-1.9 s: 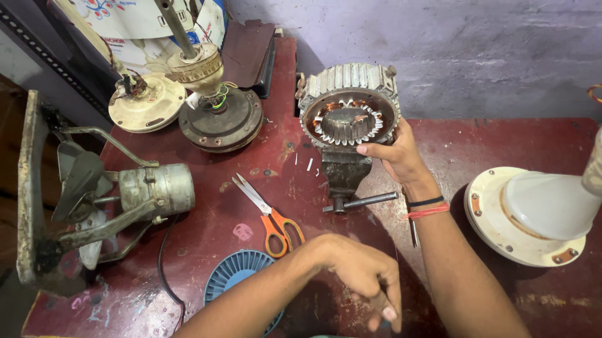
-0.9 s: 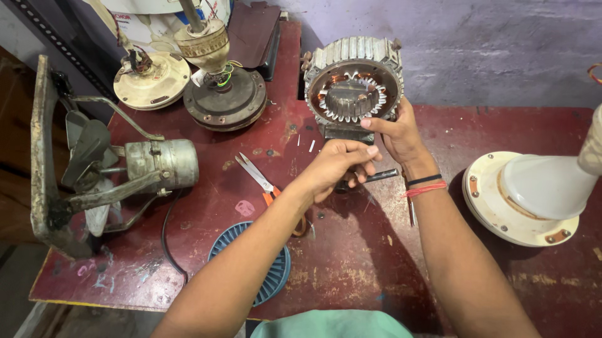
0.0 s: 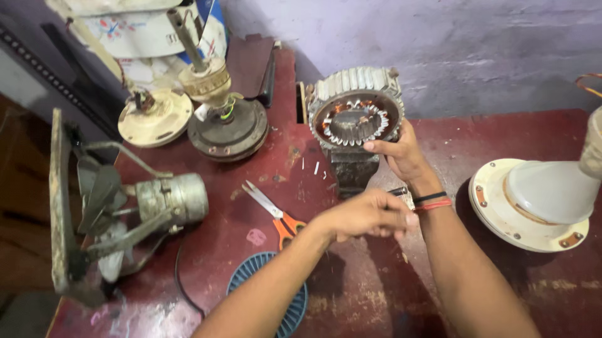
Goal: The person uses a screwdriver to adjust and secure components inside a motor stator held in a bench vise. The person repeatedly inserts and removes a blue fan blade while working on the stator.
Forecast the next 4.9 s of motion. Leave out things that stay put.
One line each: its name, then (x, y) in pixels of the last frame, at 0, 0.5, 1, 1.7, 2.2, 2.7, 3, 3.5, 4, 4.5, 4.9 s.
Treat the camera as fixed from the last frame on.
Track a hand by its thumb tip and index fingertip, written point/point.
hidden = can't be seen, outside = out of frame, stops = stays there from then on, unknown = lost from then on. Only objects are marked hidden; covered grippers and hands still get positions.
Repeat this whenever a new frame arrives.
left hand: (411, 223)/(411, 233) (385, 191)/(376, 195) (365, 157)/(364, 146) (378, 169)/(389, 149) (383, 165)/(382, 149) (382, 158)/(377, 140) (362, 147)/(357, 139) (360, 143)/(353, 140) (280, 113)/(290, 110) (312, 74)/(349, 96) (321, 79)/(345, 90)
right hand: (368, 146)/(370, 109) (378, 130)/(377, 104) (377, 174)/(390, 161) (373, 188)/(380, 174) (397, 152)/(395, 146) (386, 150)/(379, 141) (365, 132)/(362, 125) (374, 143)/(382, 136) (372, 130)/(376, 137) (360, 126)/(367, 133) (358, 125)/(365, 123)

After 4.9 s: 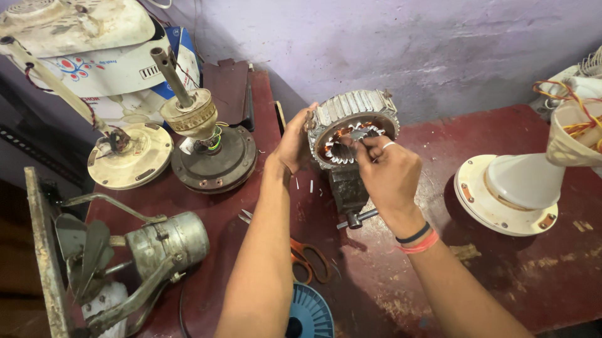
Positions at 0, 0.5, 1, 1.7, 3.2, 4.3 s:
right hand: (360, 144)/(366, 142) (351, 137)/(359, 139) (359, 163)/(363, 156) (365, 162)/(367, 161) (370, 158)/(374, 163) (365, 166)/(371, 169)

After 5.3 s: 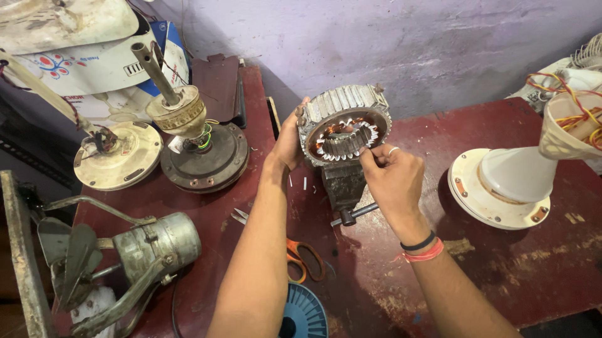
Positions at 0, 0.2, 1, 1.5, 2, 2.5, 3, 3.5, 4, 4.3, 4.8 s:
left hand: (303, 100)/(329, 103) (303, 100)/(330, 103) (304, 100)/(330, 102) (303, 101)/(332, 104) (303, 100)/(329, 103) (302, 100)/(331, 104) (303, 101)/(330, 104) (302, 102)/(329, 104) (301, 105)/(325, 104) (302, 105)/(328, 105) (328, 141)/(327, 156)

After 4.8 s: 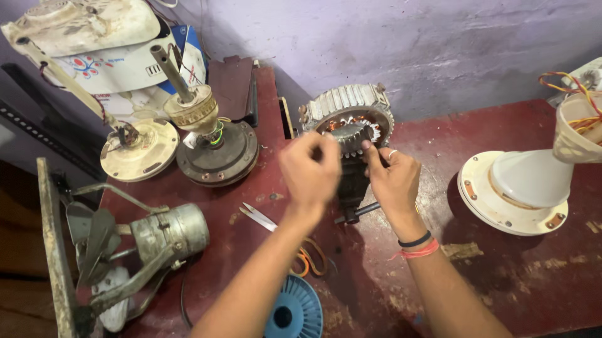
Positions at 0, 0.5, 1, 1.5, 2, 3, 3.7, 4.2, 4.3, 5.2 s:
left hand: (326, 138)/(325, 153) (376, 175)/(365, 169) (363, 170)/(363, 166) (373, 183)/(375, 177) (359, 168)/(357, 161) (361, 171)/(360, 163) (362, 175)/(362, 163) (363, 178)/(361, 164) (363, 178)/(362, 162) (379, 181)/(371, 171)
right hand: (367, 143)/(367, 162) (374, 148)/(391, 101) (362, 154)/(365, 120) (362, 154)/(369, 117) (363, 159)/(365, 122) (365, 156)/(363, 125) (368, 156)/(363, 123) (365, 156)/(363, 125) (366, 156)/(363, 125) (370, 155)/(367, 122)

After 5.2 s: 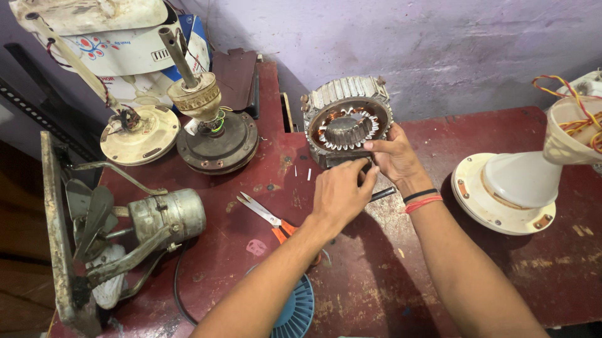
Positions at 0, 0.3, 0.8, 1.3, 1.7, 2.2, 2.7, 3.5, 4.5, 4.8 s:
left hand: (375, 171)/(368, 162) (384, 179)/(375, 173) (388, 187)/(393, 184) (388, 209)/(398, 207) (392, 213)/(398, 210) (391, 215)/(396, 211) (382, 232)/(390, 229) (374, 198)/(378, 180) (374, 168)/(375, 154) (371, 157)/(363, 150)
right hand: (367, 146)/(366, 114) (369, 144)/(367, 115) (368, 140)/(367, 114) (369, 143)/(367, 113) (362, 149)/(366, 115) (363, 146)/(364, 114) (368, 148)/(376, 110) (379, 167)/(390, 164) (391, 174)/(381, 162) (382, 145)/(377, 137)

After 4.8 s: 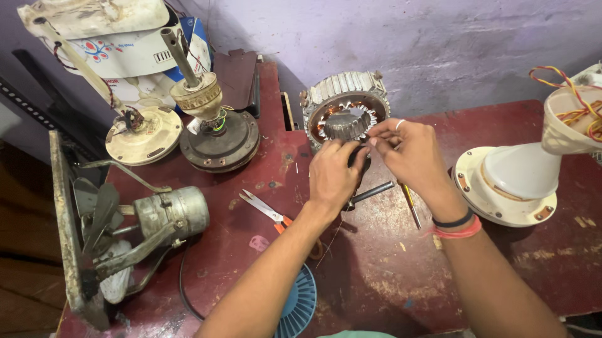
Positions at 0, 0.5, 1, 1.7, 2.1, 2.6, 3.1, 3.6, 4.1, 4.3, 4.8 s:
blue plastic spool of copper wire: (293, 300) (293, 300) (293, 300) (302, 269) (304, 265) (226, 271) (151, 288) (246, 298) (264, 318) stops
left hand: (366, 151)/(359, 145) (344, 144)/(342, 132) (310, 294)/(303, 214) (284, 297)/(283, 210) (267, 278)/(279, 201) (157, 267)/(221, 204) (75, 303)/(143, 221) (259, 314)/(233, 246) (302, 261)/(285, 207) (344, 187)/(344, 155) (382, 165)/(382, 147)
right hand: (376, 139)/(372, 132) (386, 156)/(399, 143) (352, 266)/(349, 251) (325, 267)/(320, 240) (351, 233)/(349, 229) (409, 226)/(407, 228) (471, 205)/(481, 218) (449, 227)/(465, 237) (426, 253)/(420, 244) (424, 206)/(424, 199) (407, 188)/(407, 179)

